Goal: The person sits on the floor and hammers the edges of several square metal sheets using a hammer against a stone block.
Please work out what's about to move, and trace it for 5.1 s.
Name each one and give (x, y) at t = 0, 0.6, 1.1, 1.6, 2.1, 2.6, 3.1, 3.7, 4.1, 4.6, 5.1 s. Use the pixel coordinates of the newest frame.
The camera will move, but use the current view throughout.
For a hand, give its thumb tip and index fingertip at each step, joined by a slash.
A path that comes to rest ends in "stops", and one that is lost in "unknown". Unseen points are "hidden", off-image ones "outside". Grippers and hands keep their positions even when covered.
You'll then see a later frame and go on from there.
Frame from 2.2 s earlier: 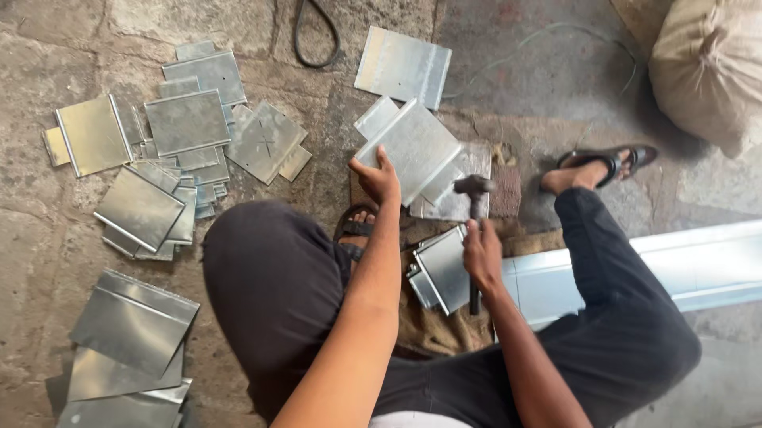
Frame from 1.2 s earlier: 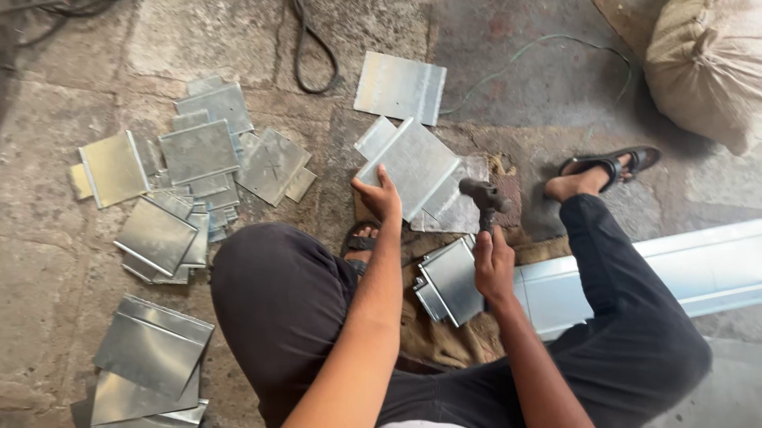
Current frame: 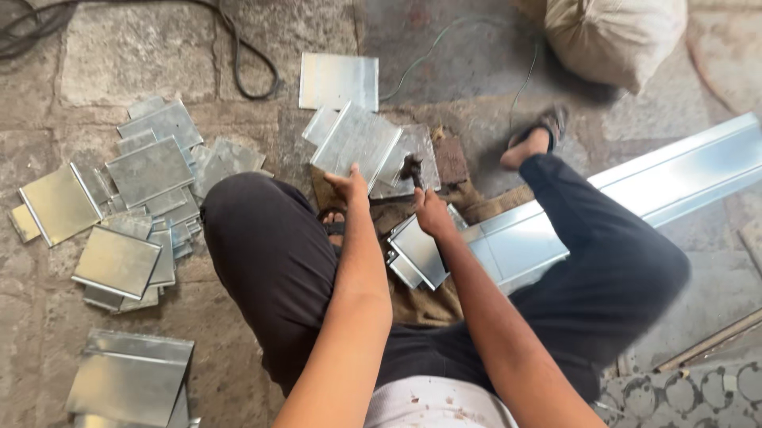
ball-peen hammer: (418, 185) (419, 181) (426, 191) (443, 165) (445, 156) (424, 187) (428, 182) (413, 199) (475, 167) (446, 192) (445, 186)
square metal sheet with side tabs: (357, 149) (357, 147) (356, 148) (361, 145) (363, 149) (360, 150) (361, 148) (357, 147) (358, 193) (371, 182) (373, 180)
left hand: (354, 155)/(319, 164) (351, 160)/(326, 167) (344, 154)/(331, 160) (348, 150)/(328, 156) (349, 154)/(326, 166) (348, 158)/(333, 163) (347, 155)/(329, 163) (326, 151)/(320, 148) (352, 153)/(346, 145) (390, 155)/(393, 138) (406, 169)/(402, 149)
right hand: (413, 178)/(421, 187) (419, 180)/(426, 193) (425, 191)/(425, 208) (443, 174)/(437, 188) (446, 165)/(442, 179) (431, 187)/(433, 201) (430, 193)/(431, 209) (417, 205)/(423, 211) (472, 176)/(471, 185) (444, 204)/(450, 206) (445, 197)/(449, 198)

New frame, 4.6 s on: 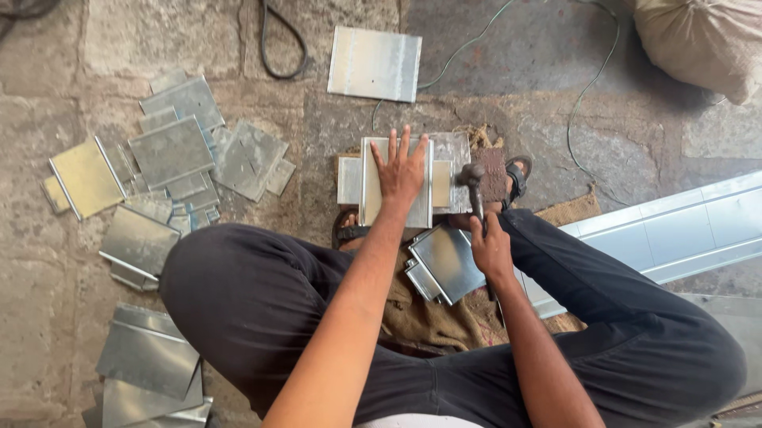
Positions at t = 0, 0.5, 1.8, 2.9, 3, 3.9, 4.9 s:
ball-peen hammer: (477, 203) (477, 199) (485, 187) (493, 178) (492, 180) (488, 179) (542, 173)
square metal sheet with side tabs: (395, 182) (398, 180) (401, 170) (394, 162) (394, 161) (393, 154) (409, 154)
left hand: (419, 154)/(425, 133) (436, 171)/(434, 147) (380, 158)/(344, 145) (374, 148)/(333, 137) (374, 149)/(334, 138) (370, 145)/(331, 140) (386, 148)/(347, 143)
right hand: (473, 218)/(480, 219) (475, 214)/(480, 212) (481, 207)/(488, 206) (490, 213)/(487, 221) (484, 216)/(484, 218) (487, 211)/(485, 220) (530, 218)/(509, 233)

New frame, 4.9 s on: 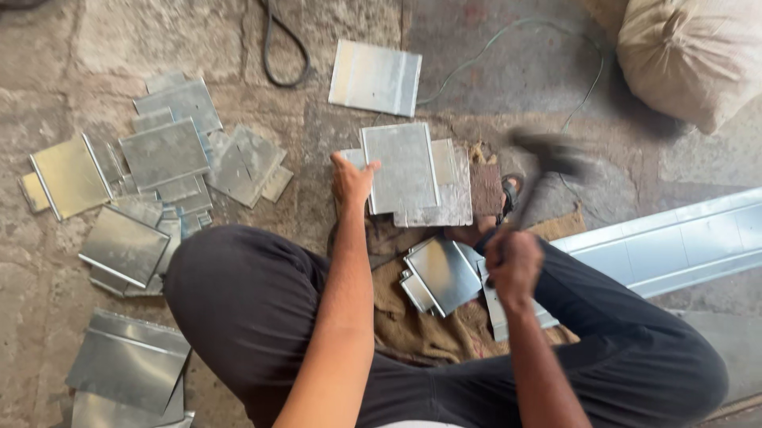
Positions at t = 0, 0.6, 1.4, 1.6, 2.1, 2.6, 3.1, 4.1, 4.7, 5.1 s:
ball-peen hammer: (531, 193) (576, 201) (612, 276) (457, 233) (594, 266) (649, 244) (540, 173) (459, 199) (453, 203) (661, 244)
right hand: (520, 234)/(499, 248) (541, 252)/(526, 261) (538, 289)/(522, 274) (470, 260)/(471, 274) (529, 274)/(513, 267) (566, 274)/(535, 258) (531, 234)/(508, 251) (463, 223)/(463, 236) (469, 227)/(468, 240) (589, 260)/(558, 235)

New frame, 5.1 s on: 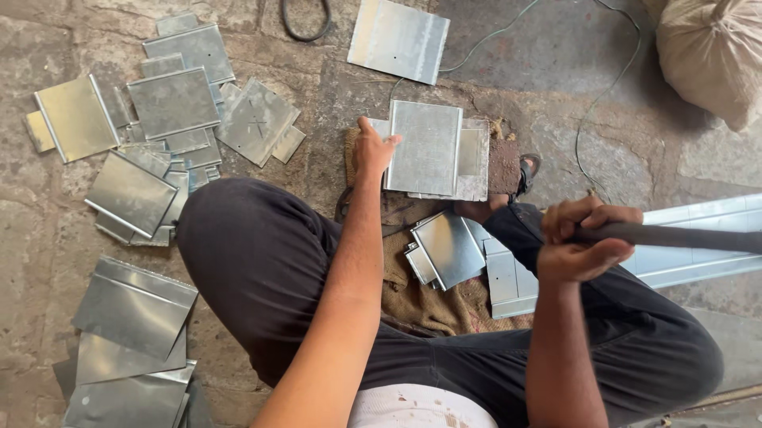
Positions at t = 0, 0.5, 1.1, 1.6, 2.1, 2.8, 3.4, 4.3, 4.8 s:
ball-peen hammer: (691, 239) (621, 134) (611, 126) (497, 152) (519, 165) (505, 153) (484, 156) (594, 113) (479, 164)
right hand: (611, 249)/(581, 221) (570, 200)/(536, 214) (566, 198)/(544, 211) (500, 201)/(493, 213) (510, 195)/(511, 197) (500, 181)/(494, 194) (500, 187)/(496, 197) (556, 198)/(532, 206) (492, 200)/(488, 210)

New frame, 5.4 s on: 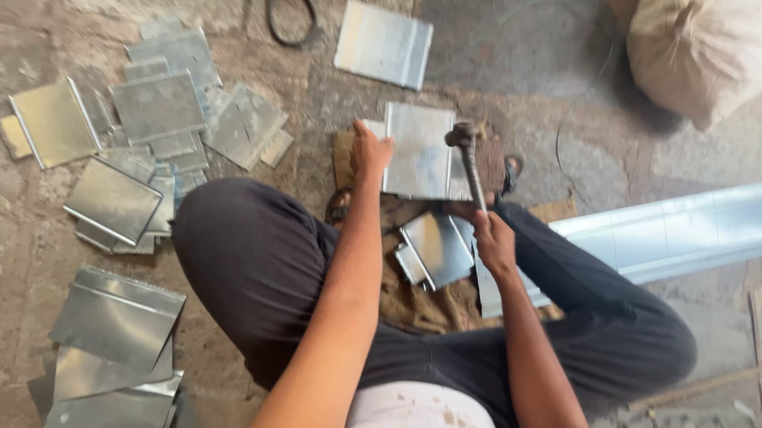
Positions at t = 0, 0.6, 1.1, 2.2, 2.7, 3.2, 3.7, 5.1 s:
ball-peen hammer: (472, 170) (468, 175) (552, 187) (558, 142) (482, 164) (508, 186) (527, 191) (493, 178)
square metal sheet with side tabs: (419, 151) (416, 145) (415, 144) (411, 135) (410, 134) (410, 133) (411, 134) (413, 168)
left hand: (392, 136)/(360, 124) (390, 133)/(360, 128) (386, 133)/(362, 129) (382, 127)/(354, 127) (382, 126)/(352, 124) (382, 126)/(352, 126) (382, 128)/(353, 127) (389, 135)/(355, 104)
right hand: (481, 212)/(476, 223) (475, 209)/(472, 224) (509, 220)/(495, 225) (525, 209)/(501, 217) (487, 213)/(472, 225) (485, 218)/(483, 222) (501, 223)/(489, 230) (487, 214)/(476, 226)

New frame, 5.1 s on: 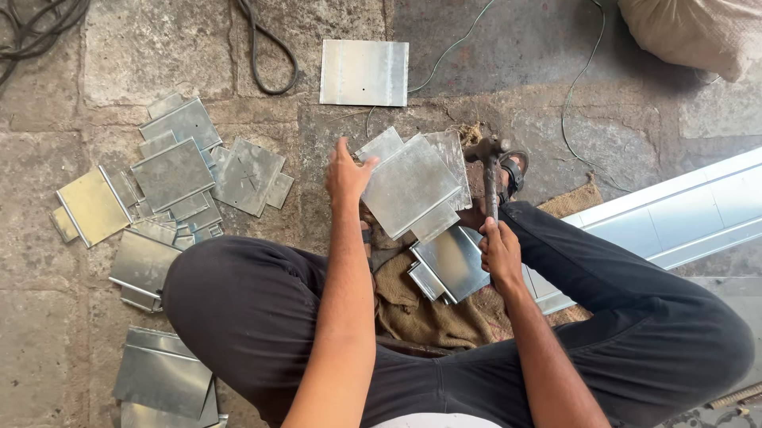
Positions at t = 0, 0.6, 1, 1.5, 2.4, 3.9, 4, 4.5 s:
ball-peen hammer: (491, 182) (482, 186) (466, 195) (462, 196) (558, 165) (488, 207) (473, 205) (626, 259)
square metal sheet with side tabs: (408, 187) (415, 155) (411, 155) stops
left hand: (377, 159)/(340, 137) (378, 167)/(363, 166) (377, 157)/(360, 147) (380, 149)/(353, 139) (375, 148)/(346, 141) (375, 149)/(346, 141) (375, 150)/(352, 141) (377, 149)/(342, 141)
right hand: (491, 220)/(483, 233) (484, 222)/(478, 236) (471, 228)/(469, 245) (467, 228)/(465, 244) (545, 231)/(526, 251) (488, 245)/(492, 256) (485, 239)/(487, 262) (559, 260)/(540, 241)

